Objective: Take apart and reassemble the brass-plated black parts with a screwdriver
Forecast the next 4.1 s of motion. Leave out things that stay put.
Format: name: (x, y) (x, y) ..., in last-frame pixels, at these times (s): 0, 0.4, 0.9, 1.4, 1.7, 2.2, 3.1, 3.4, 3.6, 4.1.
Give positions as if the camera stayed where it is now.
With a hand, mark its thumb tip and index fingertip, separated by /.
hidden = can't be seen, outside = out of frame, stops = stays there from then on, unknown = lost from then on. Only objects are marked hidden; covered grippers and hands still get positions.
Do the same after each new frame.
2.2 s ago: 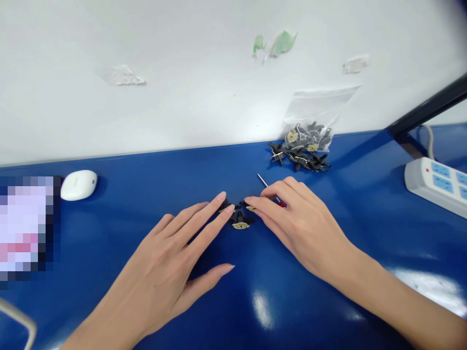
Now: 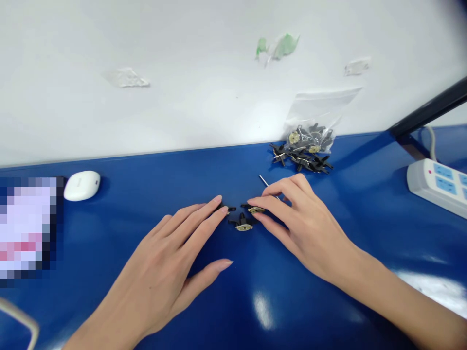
black part with brass plate: (223, 210) (217, 214) (206, 226) (206, 226) (203, 229) (203, 225) (201, 227) (201, 236) (209, 253) (222, 268)
screwdriver with red and purple handle: (279, 199) (279, 199) (279, 199) (279, 199) (279, 199) (282, 206) (282, 189) (289, 202) (295, 214) (280, 238)
left hand: (225, 258)/(229, 213) (212, 237)/(218, 216) (209, 234)/(212, 216) (208, 233)/(212, 219) (206, 233)/(210, 219) (204, 230)/(210, 215) (208, 232)/(206, 224) (213, 242)/(214, 225) (216, 257)/(228, 245) (233, 276)/(234, 267)
right hand: (261, 212)/(251, 206) (262, 211)/(250, 208) (264, 212)/(250, 206) (264, 210)/(254, 196) (285, 200)/(291, 202) (286, 207)/(298, 216) (287, 193)/(289, 201) (295, 190)/(294, 206) (301, 192)/(295, 207) (285, 222)/(281, 236)

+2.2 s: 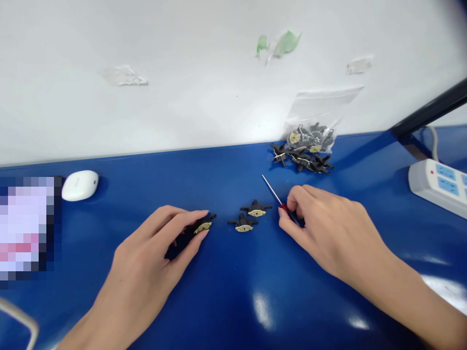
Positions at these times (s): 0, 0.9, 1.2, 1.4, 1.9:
black part with brass plate: (202, 226) (200, 228) (201, 237) (209, 255) (221, 270)
screwdriver with red and purple handle: (283, 207) (283, 190) (290, 204) (297, 217) (282, 242)
left hand: (204, 231)/(209, 216) (208, 234)/(206, 225) (212, 243)/(214, 226) (215, 259)/(228, 247) (233, 278)/(234, 269)
right hand: (287, 208)/(299, 217) (289, 194)/(290, 202) (297, 191)/(295, 207) (304, 194)/(296, 208) (286, 225)/(282, 239)

